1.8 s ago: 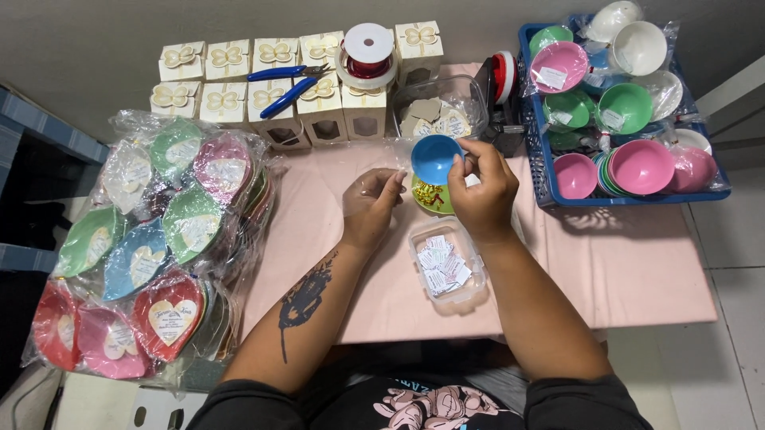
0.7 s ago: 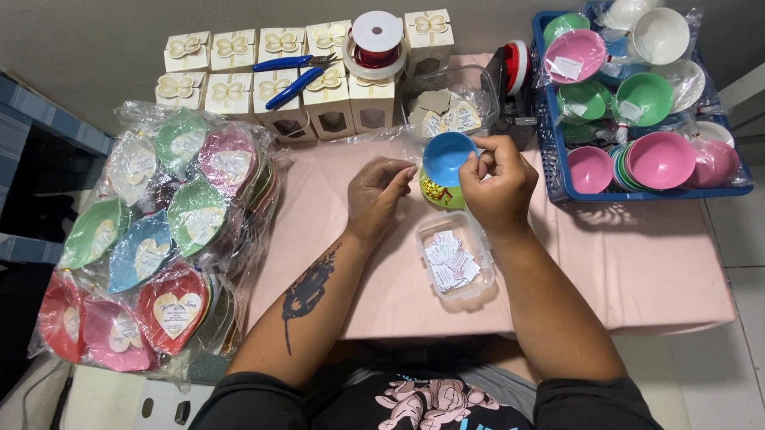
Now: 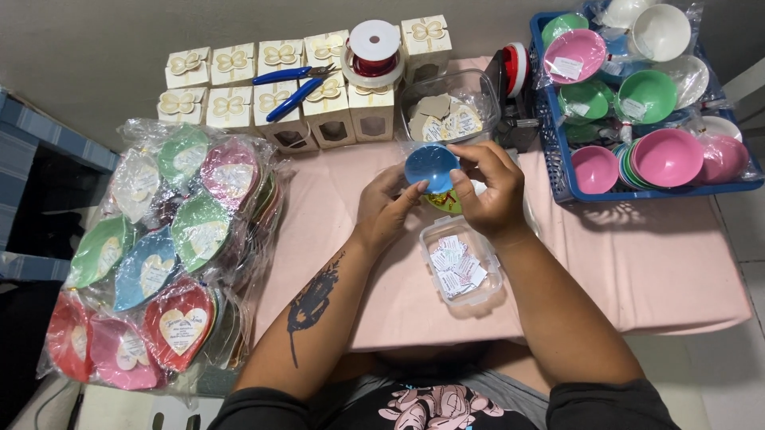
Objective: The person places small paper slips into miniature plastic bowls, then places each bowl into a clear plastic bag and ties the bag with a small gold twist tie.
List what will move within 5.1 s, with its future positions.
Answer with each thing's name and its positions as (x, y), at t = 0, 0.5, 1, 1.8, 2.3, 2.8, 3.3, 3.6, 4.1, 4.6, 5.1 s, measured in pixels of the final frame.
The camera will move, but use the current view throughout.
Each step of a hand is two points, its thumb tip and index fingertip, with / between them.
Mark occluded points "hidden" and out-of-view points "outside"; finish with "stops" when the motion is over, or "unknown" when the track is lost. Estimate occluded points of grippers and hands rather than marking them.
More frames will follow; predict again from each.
small blue plastic bowl: (432, 168) (432, 181) (435, 165) (437, 168) (421, 174) (409, 180) (409, 175) (389, 165) stops
clear plastic bag: (416, 171) (421, 175) (422, 163) (424, 171) (420, 172) (420, 174) (421, 170) (412, 159) stops
left hand: (429, 181)/(420, 164) (445, 195)/(433, 182) (397, 168)/(395, 137) (419, 184)/(409, 151) (413, 175)/(405, 154) (403, 162)/(407, 149) (400, 164)/(406, 149) (380, 158)/(386, 147) (374, 147)/(378, 142) (375, 151)/(381, 146) (374, 151)/(380, 148)
right hand: (455, 166)/(453, 147) (438, 172)/(439, 150) (455, 154)/(458, 146) (461, 145)/(458, 145) (446, 160)/(453, 156) (432, 173)/(442, 162) (446, 159)/(453, 159) (463, 148)/(462, 137) (451, 248)/(456, 244) (453, 264)/(444, 245) (443, 242)/(437, 236)

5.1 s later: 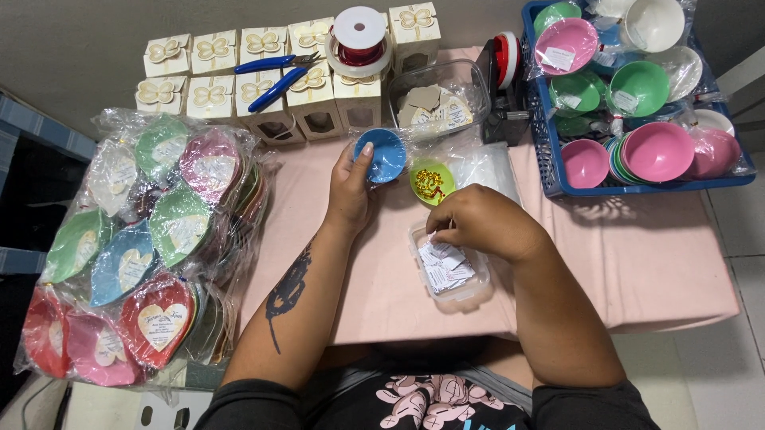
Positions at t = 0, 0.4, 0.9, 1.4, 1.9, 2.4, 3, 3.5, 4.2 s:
small blue plastic bowl: (379, 155) (383, 157) (390, 158) (396, 158) (402, 161) (413, 165) (419, 163) (410, 170) (402, 173)
clear plastic bag: (402, 152) (406, 153) (415, 156) (420, 155) (418, 158) (423, 161) (426, 159) (423, 167) (422, 164)
small white paper slip: (435, 238) (448, 155) (449, 153) (443, 152) (435, 160) (432, 158) (420, 166) (411, 174) (406, 176)
left hand: (368, 143)/(375, 140) (373, 144)/(381, 139) (383, 147)/(388, 141) (391, 148)/(396, 143) (399, 152)/(397, 142) (413, 161)/(410, 159) (410, 166)/(408, 155) (437, 193)/(420, 140) (427, 180)/(417, 146)
right hand: (438, 237)/(431, 230) (454, 152)/(457, 142) (460, 144)/(462, 134) (449, 153)/(458, 125) (443, 157)/(453, 127) (448, 153)/(456, 130) (445, 159)/(453, 131) (451, 152)/(447, 135) (466, 147)/(462, 128)

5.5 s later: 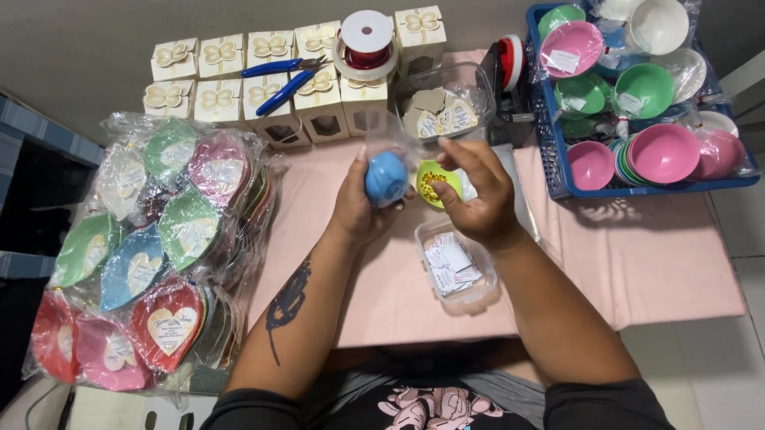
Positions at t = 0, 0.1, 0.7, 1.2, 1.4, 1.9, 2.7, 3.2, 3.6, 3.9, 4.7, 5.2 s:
small blue plastic bowl: (386, 178) (396, 187) (412, 215) (382, 169) (393, 176) (399, 185) (403, 195) (402, 189) (405, 182) (405, 181) (414, 184) (407, 189)
clear plastic bag: (387, 164) (403, 179) (418, 203) (381, 158) (394, 167) (414, 175) (409, 190) (415, 185) (416, 176) (414, 176) (426, 178) (419, 184)
left hand: (366, 150)/(402, 150) (381, 154)/(411, 162) (422, 189)/(435, 208) (356, 144)/(386, 141) (375, 157)/(408, 159) (419, 193)/(417, 153) (419, 202)/(423, 178) (420, 198)/(423, 173) (420, 185)/(418, 162) (419, 183)/(419, 159) (434, 196)/(425, 158) (428, 197)/(421, 167)
right hand: (433, 183)/(442, 142) (425, 196)/(442, 141) (427, 190)/(441, 188) (411, 196)/(403, 181) (410, 196)/(404, 171) (419, 181)/(419, 176) (422, 189)/(411, 173) (432, 173)/(430, 170) (428, 177)/(429, 171) (427, 172)/(427, 164) (430, 175)/(436, 157) (435, 180)/(435, 170)

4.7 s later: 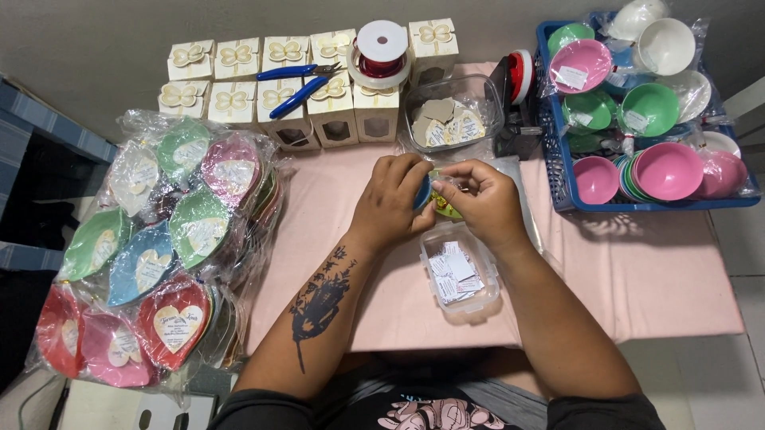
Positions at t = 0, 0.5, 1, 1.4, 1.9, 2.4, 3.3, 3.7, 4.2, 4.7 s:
small blue plastic bowl: (418, 191) (411, 196) (403, 188) (402, 193) (401, 191) (410, 198) (406, 200) (409, 207) stops
clear plastic bag: (430, 186) (423, 192) (409, 179) (407, 186) (412, 185) (417, 194) (414, 198) (417, 206) stops
left hand: (437, 204)/(430, 166) (431, 205)/(425, 175) (404, 184)/(416, 166) (405, 185)/(415, 164) (415, 194)/(415, 173) (425, 197)/(424, 178) (425, 204)/(428, 194) (427, 214)/(427, 197) (432, 212)/(428, 189) (434, 209)/(430, 187)
right hand: (434, 183)/(440, 165) (440, 188)/(439, 179) (453, 176)/(445, 161) (418, 201)/(412, 186) (426, 204)/(440, 153) (426, 191)/(427, 185) (429, 202)/(425, 196) (429, 205)/(430, 202) (431, 198)/(426, 189) (431, 193)/(429, 191)

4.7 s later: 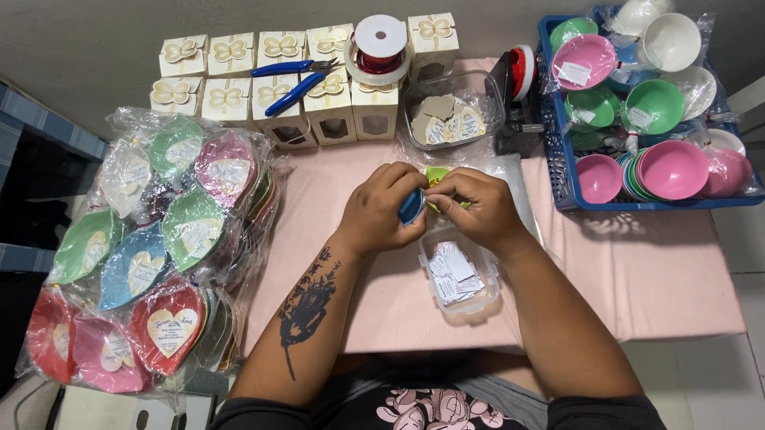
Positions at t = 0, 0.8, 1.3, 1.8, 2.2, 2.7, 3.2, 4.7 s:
small blue plastic bowl: (410, 205) (411, 194) (411, 200) (410, 196) (409, 198) (406, 189) (409, 176) (402, 210)
clear plastic bag: (417, 203) (419, 194) (420, 198) (417, 196) (416, 197) (414, 189) (419, 176) (410, 206)
left hand: (432, 209)/(427, 187) (426, 200)/(418, 175) (430, 201)/(426, 174) (424, 209)/(426, 162) (422, 200)/(423, 180) (422, 192)/(415, 180) (426, 189)/(422, 183) (423, 212)/(419, 192)

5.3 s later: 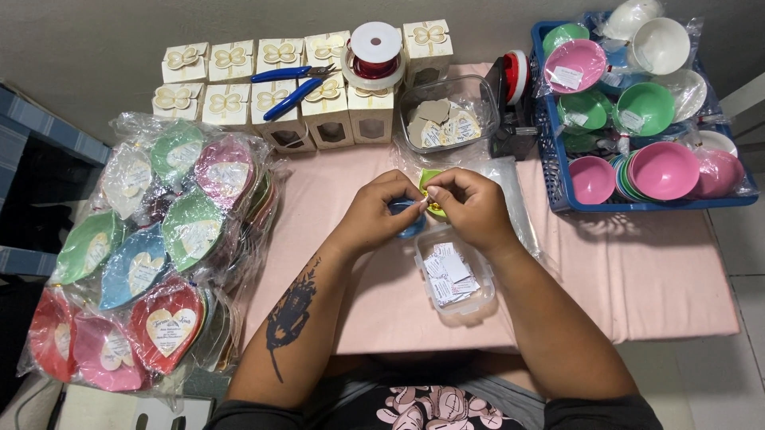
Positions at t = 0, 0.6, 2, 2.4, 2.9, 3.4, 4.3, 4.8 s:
small white paper slip: hidden (390, 218) (398, 220) (398, 220) (400, 223) (405, 223) stops
small metallic twist tie: hidden hidden hidden hidden (447, 195) (436, 195) (421, 192) (419, 192)
left hand: (424, 208)/(423, 204) (408, 187)/(408, 191) (417, 189)/(416, 191) (416, 189)/(416, 192) (417, 192)/(417, 194) (419, 191)/(421, 192) (419, 189)/(423, 193) (413, 187)/(424, 191)
right hand: (432, 187)/(426, 184) (451, 169)/(441, 155) (455, 206)/(451, 200) (453, 200)/(456, 198) (455, 198)/(457, 195) (442, 198)/(436, 182) (430, 198)/(425, 191) (428, 196)/(423, 188)

